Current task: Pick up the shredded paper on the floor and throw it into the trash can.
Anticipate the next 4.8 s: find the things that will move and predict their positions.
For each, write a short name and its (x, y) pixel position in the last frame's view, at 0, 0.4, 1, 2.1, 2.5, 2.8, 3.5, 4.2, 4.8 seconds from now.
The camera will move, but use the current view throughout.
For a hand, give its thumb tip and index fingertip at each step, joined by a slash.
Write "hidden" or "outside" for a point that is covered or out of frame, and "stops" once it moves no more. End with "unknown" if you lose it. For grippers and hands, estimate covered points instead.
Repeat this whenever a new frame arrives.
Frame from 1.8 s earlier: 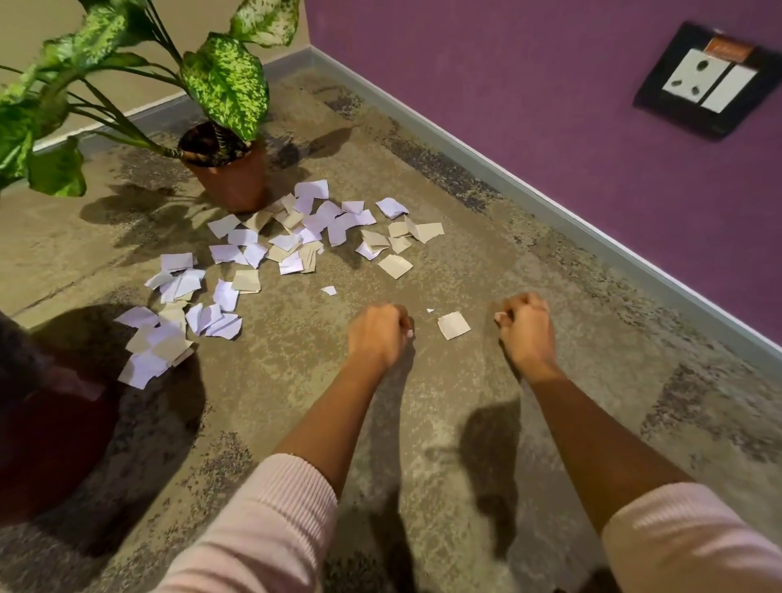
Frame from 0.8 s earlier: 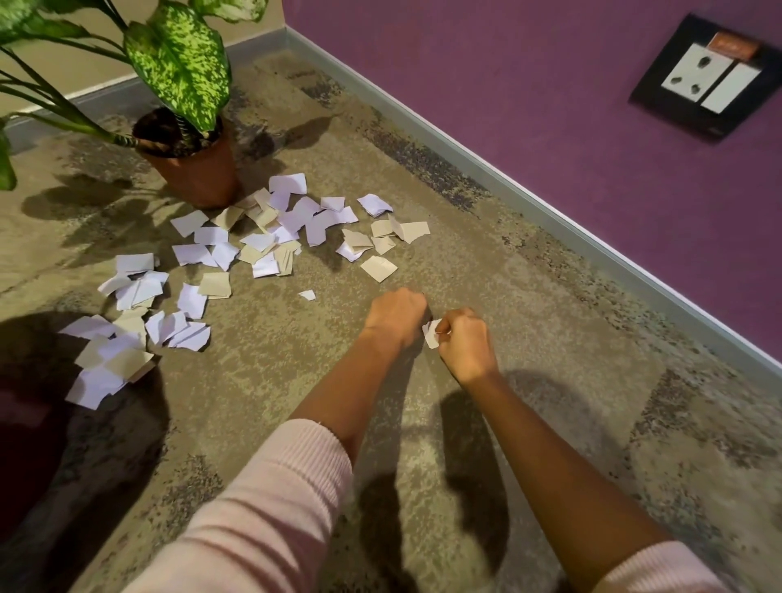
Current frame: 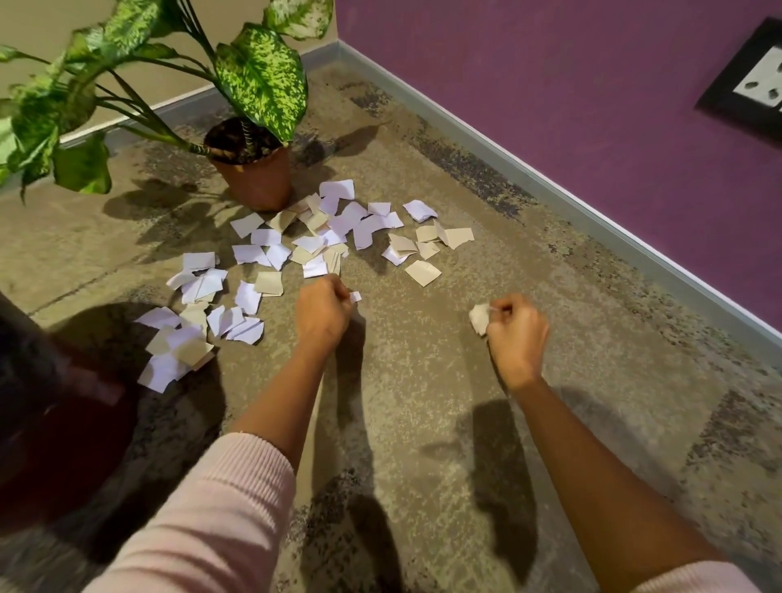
beige paper scraps: (480, 318) (428, 282) (419, 283) (52, 179) outside outside stops
bunch of mostly white paper scraps: (199, 318) (199, 318) (199, 318) (199, 318) (199, 318) (199, 318) (199, 318) (225, 307) (227, 323)
left hand: (347, 298)/(348, 297) (356, 299)/(357, 295) (347, 306)/(353, 301) outside outside outside (52, 220)/(57, 204) (258, 324)/(159, 303) (268, 333)/(169, 305)
right hand: (497, 311)/(490, 307) (440, 275)/(436, 274) (428, 269)/(430, 262) outside outside outside (141, 218)/(109, 234) (245, 308)/(247, 280) (171, 308)/(172, 282)

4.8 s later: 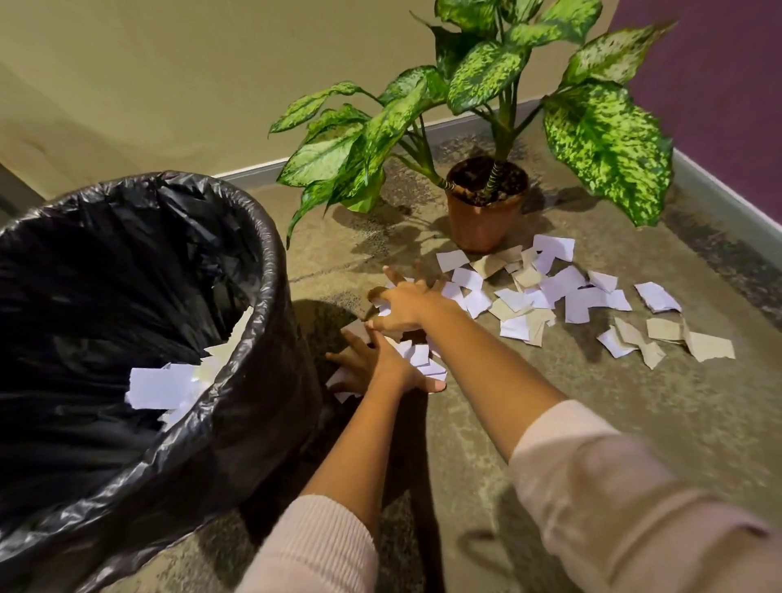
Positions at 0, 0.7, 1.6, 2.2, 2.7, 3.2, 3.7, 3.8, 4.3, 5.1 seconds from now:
bunch of mostly white paper scraps: (403, 351) (429, 369) (450, 400) (450, 415) (466, 422) (463, 262) (168, 126) (135, 170) (184, 380) (184, 380)
left hand: (451, 383)/(366, 320) (431, 397)/(422, 363) (444, 488)/(431, 363) (431, 448)/(432, 416) (421, 448)/(439, 437) (403, 309)/(423, 285) (51, 147)/(78, 151) (31, 192)/(53, 189) (82, 268)/(60, 235) (422, 347)/(422, 321)
right hand: (371, 325)/(374, 299) (431, 381)/(410, 357) (459, 480)/(435, 367) (459, 437)/(442, 410) (491, 434)/(483, 429) (496, 285)/(486, 313) (182, 162)/(161, 180) (143, 203)/(120, 213) (77, 276)/(111, 219) (466, 335)/(445, 342)

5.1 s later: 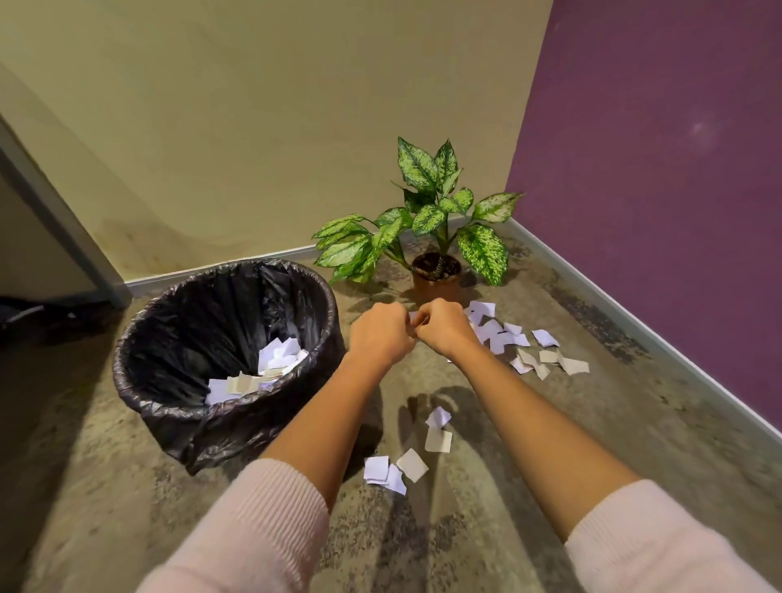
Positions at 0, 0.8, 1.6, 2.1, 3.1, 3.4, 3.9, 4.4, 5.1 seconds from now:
small handful of paper scraps: (408, 460) (414, 461) (412, 442) (410, 429) (315, 355) (283, 329) hidden hidden hidden
pile of white and beige paper scraps: (507, 340) (507, 340) (507, 340) (507, 340) (507, 340) (507, 340) (507, 340) (507, 340) (471, 337)
left hand: (404, 339)/(403, 331) (404, 496)/(391, 450) (391, 467)/(393, 462) (395, 431)/(407, 424) (261, 296)/(257, 286) (249, 312)/(242, 291) (314, 287)/(308, 272) (415, 345)/(414, 335) (437, 330)/(424, 318)
right hand: (424, 337)/(414, 340) (409, 478)/(416, 412) (433, 465)/(414, 452) (459, 429)/(445, 425) (290, 288)/(270, 282) (259, 299)/(252, 288) (328, 287)/(320, 276) (443, 343)/(434, 336) (457, 328)/(462, 321)

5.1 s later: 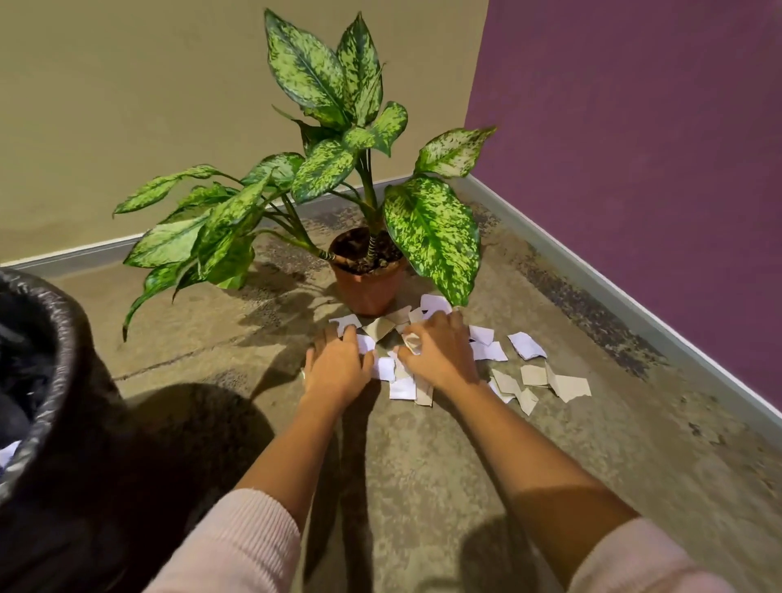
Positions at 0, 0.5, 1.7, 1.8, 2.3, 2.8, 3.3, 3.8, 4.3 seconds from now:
pile of white and beige paper scraps: (422, 358) (418, 354) (432, 388) (436, 390) (438, 387) (436, 391) (437, 397) (429, 424) (425, 440)
left hand: (370, 349)/(352, 329) (393, 342)/(371, 318) (384, 371)/(359, 355) (376, 360)/(335, 348) (418, 359)/(397, 343) (391, 353)/(357, 341) (440, 411)/(428, 370) (428, 476)/(420, 406) (417, 462)/(417, 438)
right hand: (400, 345)/(408, 331) (409, 316)/(424, 299) (432, 357)/(446, 348) (467, 342)/(485, 337) (467, 339)/(490, 355) (447, 329)/(475, 331) (419, 395)/(445, 365) (417, 461)/(427, 403) (457, 446)/(443, 438)

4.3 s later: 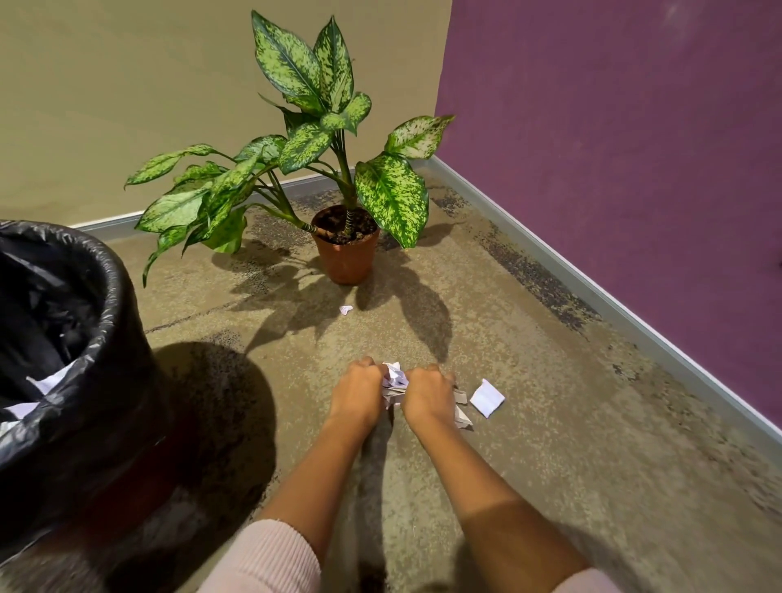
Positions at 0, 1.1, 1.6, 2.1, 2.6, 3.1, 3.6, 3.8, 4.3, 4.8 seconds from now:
pile of white and beige paper scraps: (396, 383) (337, 292) (47, 211) outside (2, 418) stops
left hand: (388, 396)/(388, 379) (274, 300)/(288, 283) outside outside outside (230, 277)/(230, 244) (327, 373)/(331, 354) (329, 370)/(338, 353) (336, 334)/(351, 304) (343, 363)/(357, 333)
right hand: (421, 383)/(411, 379) (360, 289)/(348, 266) (80, 217)/(74, 193) outside (33, 264)/(41, 229) (282, 277)/(287, 260) (387, 367)/(378, 354) (388, 367)/(387, 358) (369, 346)/(382, 338) (373, 347)/(382, 342)

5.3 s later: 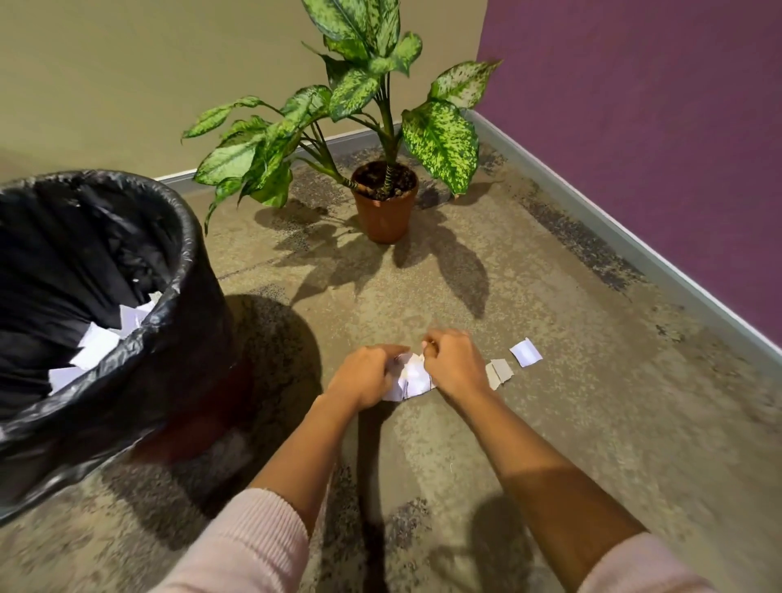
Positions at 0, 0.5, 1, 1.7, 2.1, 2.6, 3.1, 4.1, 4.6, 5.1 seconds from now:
small bunch of white and beige scraps: (411, 375) (418, 374) (407, 374) (415, 384) (433, 387) (441, 397) (420, 365) (72, 133) (60, 263) (100, 339)
left hand: (388, 371)/(409, 349) (401, 405)/(399, 344) (396, 384)/(398, 354) (399, 388)/(403, 393) (410, 396)/(412, 378) (421, 393)/(420, 385) (392, 365)/(393, 363) outside outside (18, 252)/(13, 233)
right hand: (431, 343)/(426, 343) (453, 340)/(478, 336) (403, 385)/(401, 355) (425, 388)/(419, 382) (471, 391)/(455, 383) (473, 392)/(465, 387) (463, 362)/(454, 356) (137, 161)/(145, 143) (44, 277)/(64, 241) (114, 229)/(110, 210)

